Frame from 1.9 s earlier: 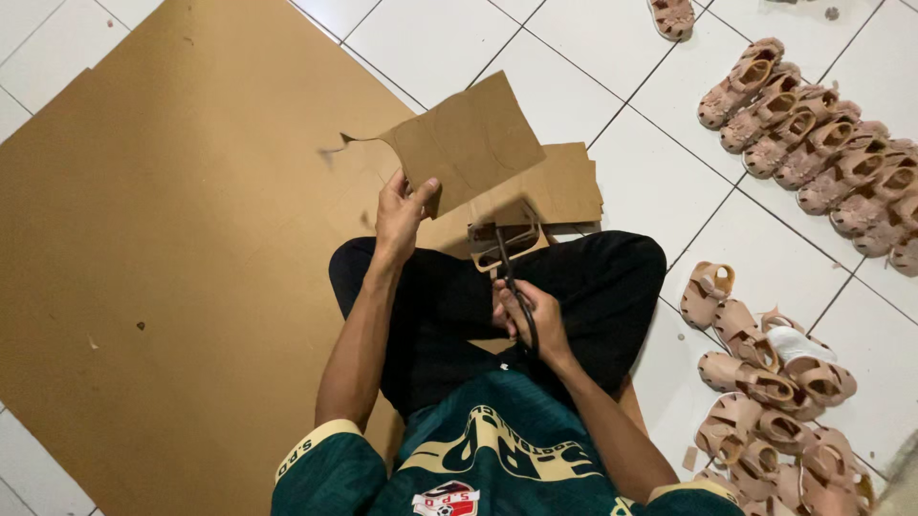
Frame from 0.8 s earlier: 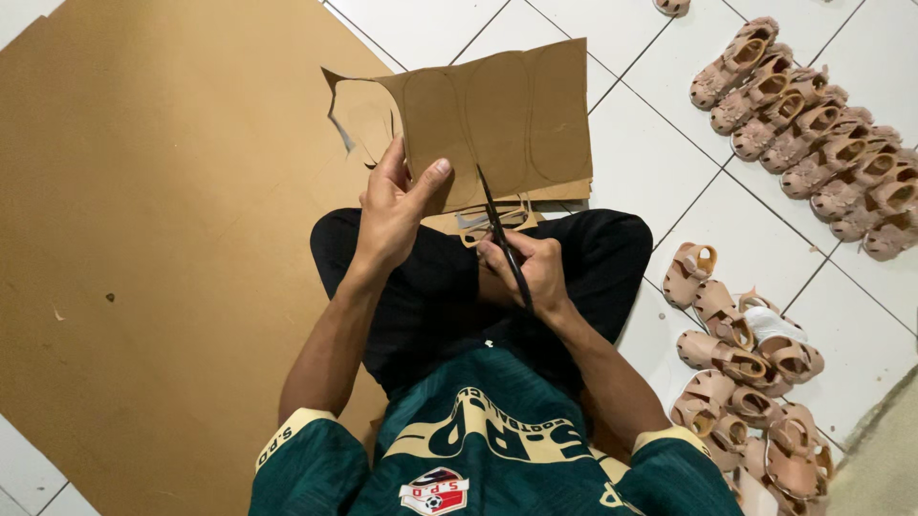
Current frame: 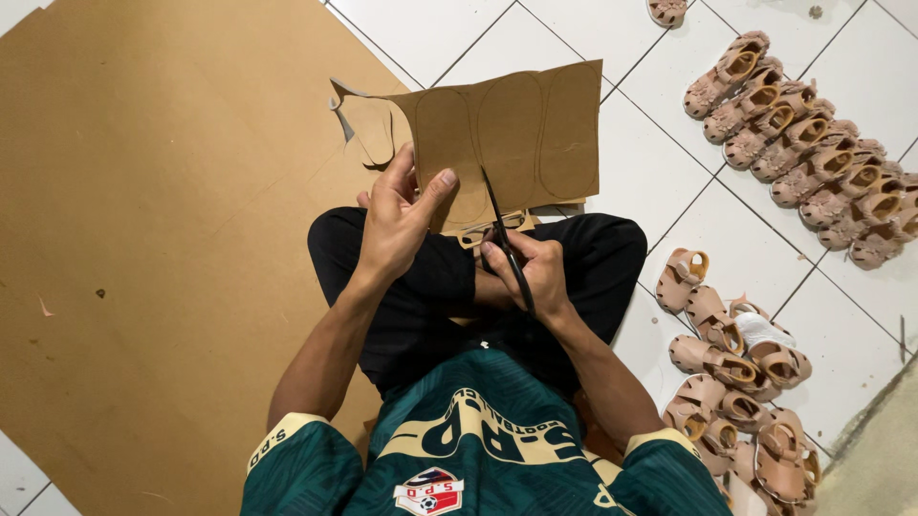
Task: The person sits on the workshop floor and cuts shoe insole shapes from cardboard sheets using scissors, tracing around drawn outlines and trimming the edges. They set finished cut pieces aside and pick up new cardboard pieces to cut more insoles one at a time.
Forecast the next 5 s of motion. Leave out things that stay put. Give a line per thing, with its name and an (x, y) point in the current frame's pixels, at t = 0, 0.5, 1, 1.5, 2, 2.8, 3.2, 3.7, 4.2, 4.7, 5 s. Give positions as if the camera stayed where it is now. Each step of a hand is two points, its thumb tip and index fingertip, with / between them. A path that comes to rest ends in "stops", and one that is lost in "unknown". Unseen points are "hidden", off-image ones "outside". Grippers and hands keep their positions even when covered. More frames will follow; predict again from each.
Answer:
black scissors: (503, 239) (508, 238) (500, 238) (505, 230) (509, 228) (509, 203) (508, 201) (504, 193) (507, 194) (512, 203) (513, 209)
brown cardboard insole piece: (450, 155) (453, 157) (450, 157) (460, 167) (464, 171) (475, 198) (476, 201) (476, 199) (484, 216) (486, 225) (485, 231)
cardboard sheet with traced outlines: (541, 138) (544, 139) (529, 144) (551, 148) (554, 150) (557, 159) (553, 163) (546, 164) (557, 174) (564, 184) (567, 187)
left hand: (452, 175)/(449, 145) (452, 175)/(446, 143) (448, 155)/(440, 135) (460, 168)/(449, 125) (465, 171)/(457, 135) (468, 163)/(461, 144) (470, 166)/(466, 146) (468, 156)/(464, 127) (474, 172)/(472, 142) (482, 182)/(481, 149) (484, 188)/(482, 157)
right hand: (486, 246)/(484, 241) (491, 247)/(486, 241) (490, 250)/(479, 226) (484, 239)/(484, 220) (483, 237)/(488, 219) (490, 234)/(486, 224) (489, 239)/(487, 228) (494, 238)/(488, 215) (490, 232)/(491, 222) (489, 235)/(491, 210) (491, 232)/(493, 212)

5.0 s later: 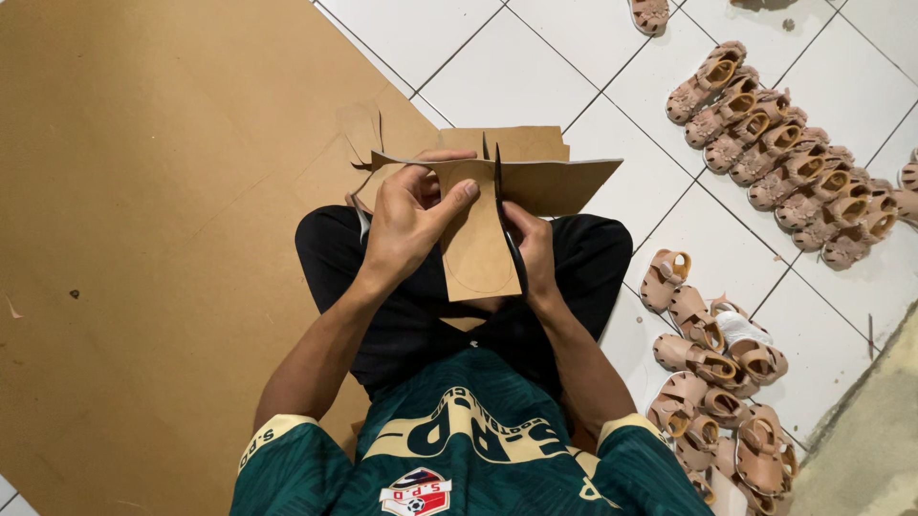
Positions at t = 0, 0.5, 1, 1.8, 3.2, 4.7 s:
black scissors: (502, 209) (503, 217) (498, 218) (505, 200) (497, 192) (495, 189)
brown cardboard insole piece: (475, 229) (470, 234) (451, 235) (440, 181) (418, 180) (423, 159)
cardboard sheet with traced outlines: (555, 186) (556, 196) (551, 213) (529, 189) hidden hidden
left hand: (474, 187)/(472, 156) (475, 194)/(477, 151) (471, 195)/(459, 148) (439, 160)/(433, 114) (458, 172)/(442, 130) (456, 166)/(459, 164)
right hand: (480, 231)/(482, 212) (487, 228)/(486, 215) (484, 233)/(485, 220) (488, 208)/(486, 212) (480, 207)/(476, 211) (474, 199)/(472, 190)

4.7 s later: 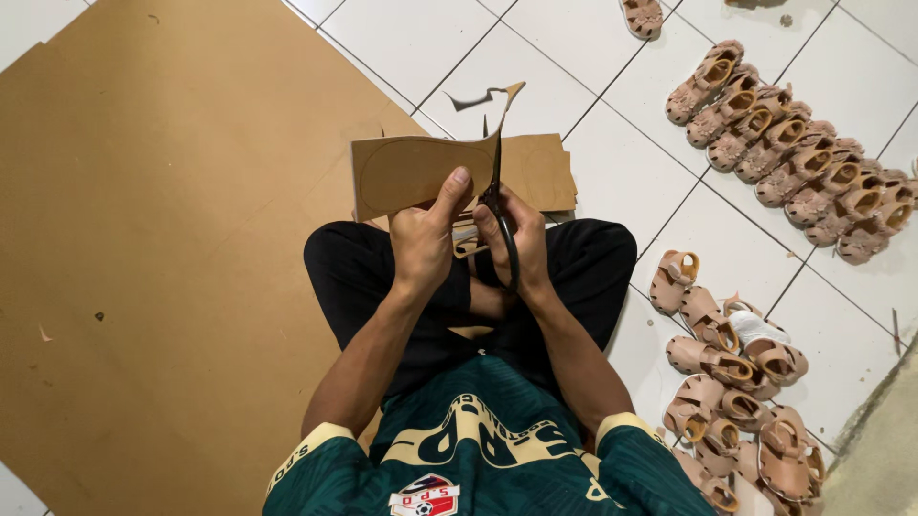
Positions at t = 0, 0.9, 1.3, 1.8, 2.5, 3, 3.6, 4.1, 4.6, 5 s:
black scissors: (495, 198) (499, 209) (501, 213) (494, 218) (491, 224) (493, 224) (500, 226) (487, 232) (500, 229) (497, 228)
brown cardboard insole piece: (423, 172) (415, 156) (414, 146) (420, 135) (426, 140) (430, 139) (448, 157) (440, 170) (455, 183) (455, 183)
left hand: (456, 178)/(459, 175) (455, 172)/(461, 176) (458, 173)/(459, 169) (446, 158)/(439, 144) (454, 174)/(447, 164) (457, 175)/(446, 161) (453, 173)/(449, 154) (445, 159)/(434, 134) (459, 181)/(451, 160) (456, 175)/(452, 155)
right hand: (475, 208)/(473, 200) (481, 221)/(475, 207) (482, 226)/(480, 215) (474, 226)/(478, 224) (471, 231)/(469, 219) (472, 233)/(476, 231) (480, 232)/(477, 222) (474, 241)/(472, 216) (477, 229)/(470, 215) (481, 231)/(475, 224)

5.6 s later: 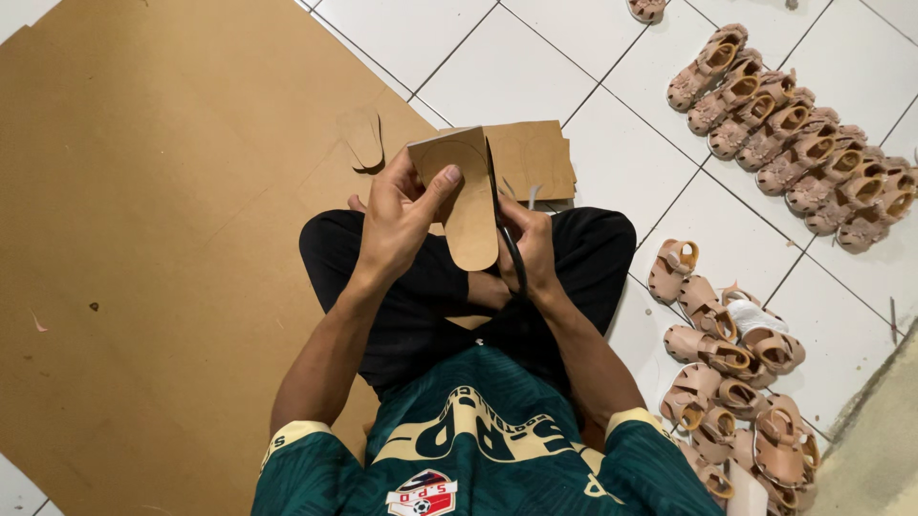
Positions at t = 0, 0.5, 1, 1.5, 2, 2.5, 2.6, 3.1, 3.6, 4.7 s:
black scissors: (499, 215) (496, 214) (503, 216) (502, 216) (498, 225) (485, 196) (483, 193) (489, 194) stops
brown cardboard insole piece: (462, 195) (458, 198) (466, 211) (459, 208) (445, 208) (436, 162) (434, 158) (438, 174) stops
left hand: (455, 169)/(456, 158) (453, 169)/(452, 159) (469, 183)/(470, 171) (467, 182)/(468, 172) (455, 189)/(452, 184) (461, 159)/(425, 120) (450, 154)/(423, 121) (457, 175)/(431, 138) (456, 180)/(433, 141) (456, 173)/(442, 136)
right hand: (483, 219)/(474, 198) (478, 225)/(480, 215) (482, 228)/(482, 209) (484, 229)/(484, 211) (484, 238)/(482, 227) (473, 200)/(473, 191) (469, 201)/(467, 195) (475, 205)/(475, 202) stops

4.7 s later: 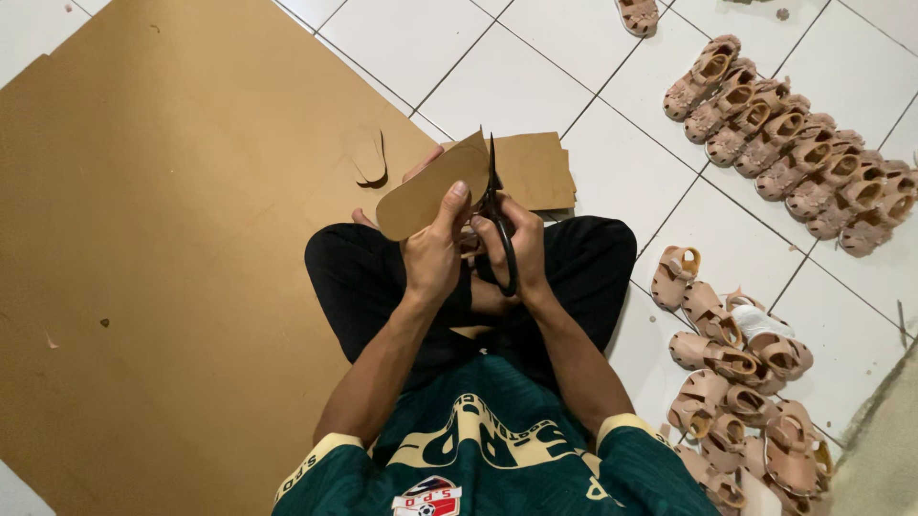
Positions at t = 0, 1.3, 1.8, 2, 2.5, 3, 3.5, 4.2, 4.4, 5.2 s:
brown cardboard insole piece: (433, 189) (415, 167) (416, 177) (412, 172) (417, 181) (416, 177) (416, 170) (422, 157) stops
left hand: (457, 185)/(443, 150) (444, 160)/(437, 136) (443, 169)/(434, 142) (438, 163)/(430, 138) (451, 179)/(441, 153) (454, 178)/(448, 151) (453, 178)/(450, 154) (452, 175)/(454, 174) (455, 172)/(452, 183) (451, 176)/(448, 171)
right hand: (477, 215)/(476, 207) (472, 224)/(464, 200) (465, 206)/(462, 222) (468, 214)/(456, 228) (463, 209)/(462, 187) (470, 212)/(469, 205) (471, 215)/(467, 204) (468, 210)/(469, 211) stops

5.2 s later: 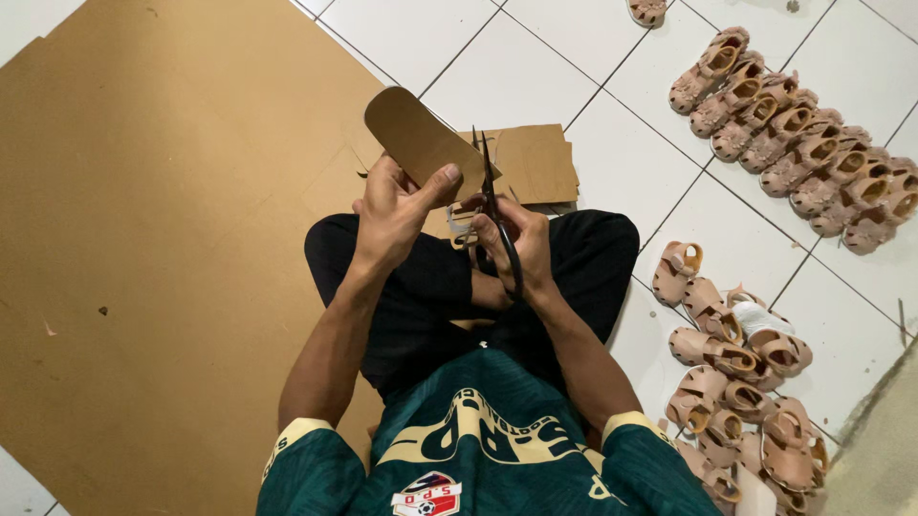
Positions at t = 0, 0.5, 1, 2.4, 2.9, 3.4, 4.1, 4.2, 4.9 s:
black scissors: (492, 208) (492, 211) (494, 209) (497, 215) (506, 205) (513, 231) (540, 217) (548, 190) (528, 244)
brown cardboard insole piece: (423, 145) (425, 140) (428, 131) (428, 129) (426, 136) (417, 170) (435, 172) (450, 182) (451, 234)
left hand: (453, 168)/(451, 162) (453, 168)/(448, 158) (453, 163)/(448, 149) (452, 165)/(441, 152) (448, 171)/(442, 154) (441, 192)/(442, 171) (451, 188)/(456, 185) (465, 192)/(468, 189) (462, 227)/(459, 207)
right hand: (475, 219)/(468, 208) (473, 222)/(471, 209) (475, 219)/(474, 211) (480, 227)/(482, 222) (489, 213)/(491, 212) (487, 256)/(514, 213) (507, 229)/(517, 206) (511, 220)/(524, 196) (501, 275)/(524, 228)

